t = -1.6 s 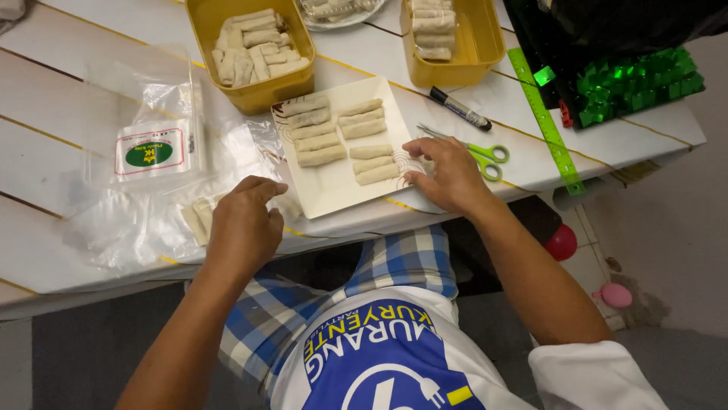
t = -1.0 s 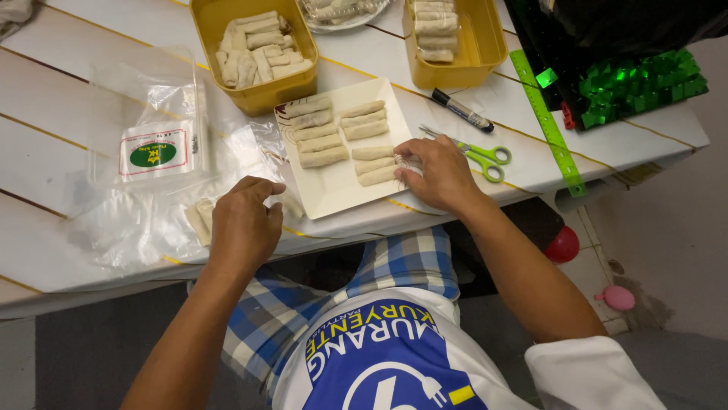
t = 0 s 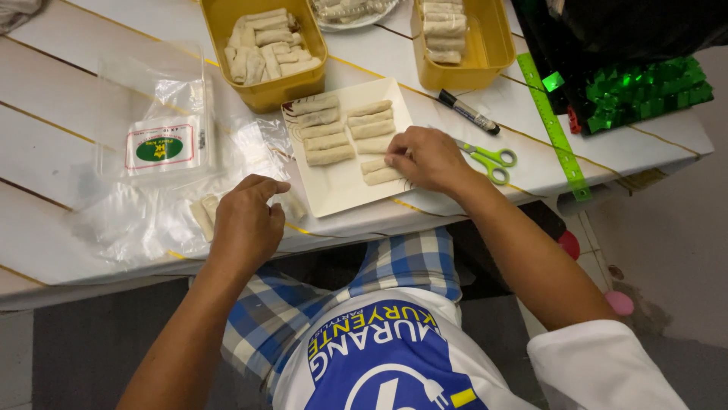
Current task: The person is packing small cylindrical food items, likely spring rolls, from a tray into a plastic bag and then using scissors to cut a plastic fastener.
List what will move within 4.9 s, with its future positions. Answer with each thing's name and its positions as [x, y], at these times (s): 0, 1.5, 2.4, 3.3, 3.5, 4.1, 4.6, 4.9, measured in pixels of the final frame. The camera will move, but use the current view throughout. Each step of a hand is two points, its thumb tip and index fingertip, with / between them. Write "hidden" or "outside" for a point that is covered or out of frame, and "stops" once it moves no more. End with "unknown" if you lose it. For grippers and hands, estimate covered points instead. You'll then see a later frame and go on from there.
clear plastic bag of spring rolls: [210, 213] [279, 203] [271, 194] [260, 194] [256, 200] [256, 185] [250, 183] [243, 185]
pale spring roll: [378, 164] [322, 206] [282, 193] [270, 186] [269, 183] [269, 172] [260, 171] [250, 179]
left hand: [273, 207]/[285, 189] [281, 210]/[289, 181] [272, 206]/[284, 175] [266, 205]/[279, 169] [258, 195]/[268, 161] [259, 186]/[263, 150] [232, 200]/[237, 166] [229, 169]/[231, 163]
right hand: [391, 159]/[391, 155] [323, 216]/[324, 199] [276, 201]/[295, 191] [277, 198]/[277, 184] [276, 197]/[268, 181] [274, 199]/[278, 191] [286, 166]/[285, 161] [277, 169]/[278, 166]

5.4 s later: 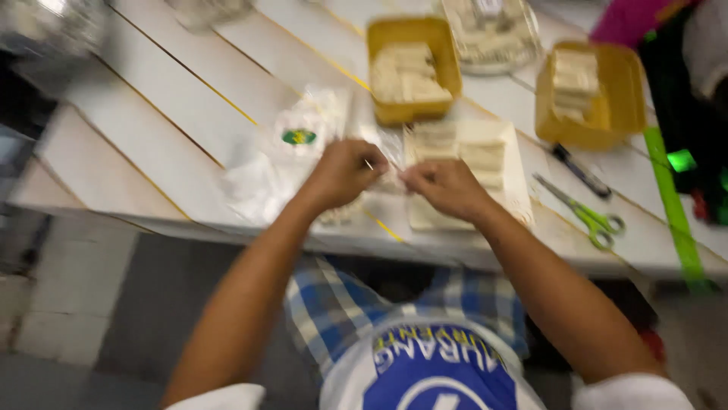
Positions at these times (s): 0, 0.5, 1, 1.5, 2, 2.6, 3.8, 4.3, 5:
clear plastic bag of spring rolls: [381, 182] [389, 185] [389, 207] [387, 205] [361, 206] [357, 212] [352, 210] stops
left hand: [380, 170]/[384, 165] [396, 186]/[400, 182] [394, 189]/[401, 191] [397, 192]/[402, 190] [362, 246]/[369, 240] [358, 233]/[367, 226] [378, 244]/[377, 245] [376, 250]/[376, 252] [371, 244]/[371, 246]
right hand: [404, 178]/[405, 188] [399, 192]/[391, 187] [399, 214]/[391, 199] [388, 213]/[386, 199] [386, 223]/[387, 191] [378, 232]/[375, 214] [376, 230]/[374, 232] [375, 228]/[380, 228] [378, 238]/[394, 235]

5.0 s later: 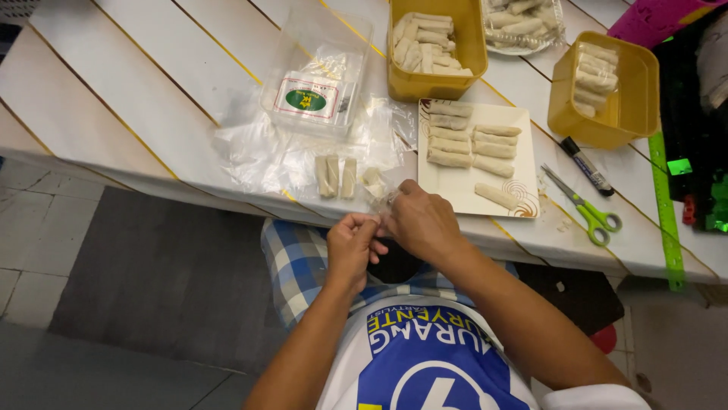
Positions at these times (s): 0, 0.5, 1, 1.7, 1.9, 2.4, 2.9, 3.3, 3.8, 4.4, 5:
clear plastic bag of spring rolls: [358, 182] [357, 183] [358, 185] [358, 185] [357, 186] [362, 188] [360, 188] [361, 187] [359, 167] [386, 203] [387, 205]
pale spring roll: [379, 188] [380, 189] [375, 198] [368, 201] [368, 198] [383, 200] [375, 195] [374, 187] [361, 175] [383, 193] [398, 206]
left hand: [377, 221]/[376, 223] [387, 225]/[385, 227] [386, 227]/[385, 230] [389, 235]/[388, 234] [388, 233]/[388, 234] [392, 230]/[389, 232] [387, 231]/[385, 233] [392, 237]/[390, 235] [343, 216]/[362, 214] [361, 213]/[401, 214] [364, 207]/[367, 193]
right hand: [386, 215]/[402, 213] [402, 212]/[407, 210] [404, 214]/[405, 209] [391, 222]/[377, 199] [395, 212]/[388, 196] [392, 222]/[392, 198] [381, 215]/[389, 202] [381, 207]/[391, 193] [384, 171]/[373, 160] [398, 200]/[383, 179] [445, 209]/[443, 192]

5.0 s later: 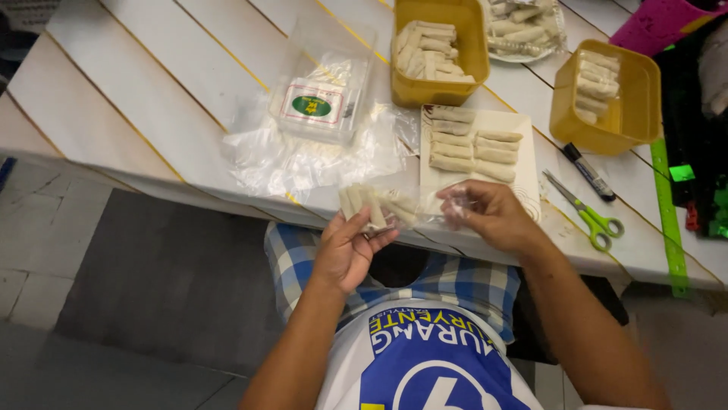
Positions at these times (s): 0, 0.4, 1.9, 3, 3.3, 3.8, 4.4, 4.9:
clear plastic bag of spring rolls: [389, 208] [395, 216] [370, 231] [377, 230] [379, 221] [404, 197] [408, 215] [403, 221]
pale spring roll: [400, 210] [403, 213] [386, 234] [392, 232] [392, 229] [415, 198] [421, 211] [418, 216]
left hand: [366, 210]/[369, 196] [364, 208]/[373, 194] [337, 234]/[353, 210] [365, 232]/[367, 219] [359, 215]/[365, 207] [400, 212]/[382, 178] [380, 212]/[381, 190] [378, 230]/[380, 209]
right hand: [446, 213]/[444, 196] [425, 247]/[428, 213] [403, 248]/[408, 239] [399, 259]/[408, 239] [401, 255]/[408, 237] [408, 222]/[422, 201] [418, 231]/[431, 205] [416, 230]/[430, 192]

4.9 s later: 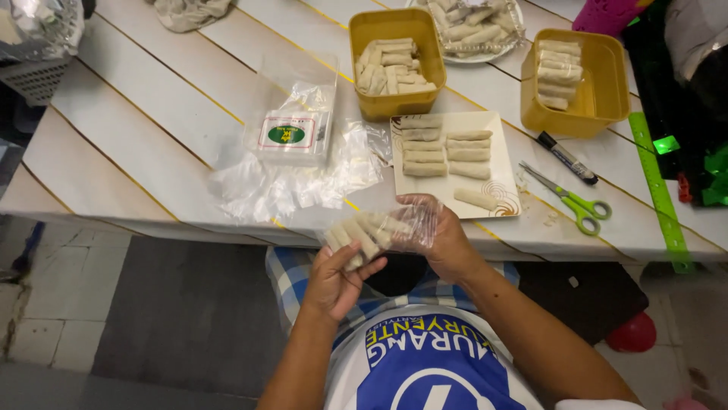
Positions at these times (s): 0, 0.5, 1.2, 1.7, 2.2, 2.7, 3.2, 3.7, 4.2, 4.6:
clear plastic bag of spring rolls: [378, 232] [366, 238] [361, 254] [359, 254] [354, 254] [349, 254] [348, 261] [332, 266] [337, 264] [343, 264]
pale spring roll: [391, 225] [370, 227] [369, 245] [365, 243] [359, 242] [354, 242] [357, 252] [342, 255] [347, 253] [347, 263]
left hand: [355, 245]/[357, 224] [336, 248]/[347, 226] [327, 259]/[350, 242] [330, 264]/[347, 241] [324, 264]/[344, 242] [296, 257]/[332, 236] [301, 266]/[337, 242] [272, 279]/[334, 247] [277, 276]/[330, 235] [291, 265]/[338, 244]
right hand: [388, 239]/[399, 202] [383, 251]/[391, 221] [388, 259]/[387, 245] [380, 259]/[383, 248] [377, 257]/[380, 249] [388, 260]/[370, 231] [368, 276]/[323, 233] [378, 277]/[319, 235] [388, 273]/[333, 221] [387, 265]/[342, 236]

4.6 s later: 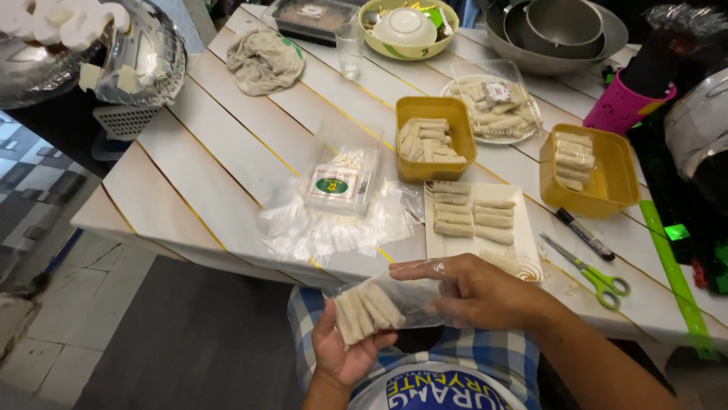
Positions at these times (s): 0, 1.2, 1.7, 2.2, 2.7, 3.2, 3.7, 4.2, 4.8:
clear plastic bag of spring rolls: [382, 305] [391, 292] [392, 302] [393, 296] [396, 298] [392, 302] [391, 309] [389, 308] [394, 312]
pale spring roll: [386, 304] [398, 284] [400, 296] [404, 283] [403, 285] [395, 299] [396, 306] [392, 302] [398, 303]
left hand: [328, 303]/[372, 289] [347, 286]/[380, 270] [358, 285]/[393, 285] [355, 286]/[391, 289] [356, 291]/[391, 291] [345, 293]/[384, 292] [340, 293]/[378, 291] [345, 297]/[378, 293] [348, 306]/[379, 294]
right hand: [430, 306]/[392, 275] [438, 300]/[428, 253] [411, 309]/[408, 271] [409, 295]/[412, 257] [401, 309]/[413, 261] [418, 314]/[422, 270] [429, 331]/[415, 325] [427, 331]/[411, 323] [426, 337]/[411, 325]

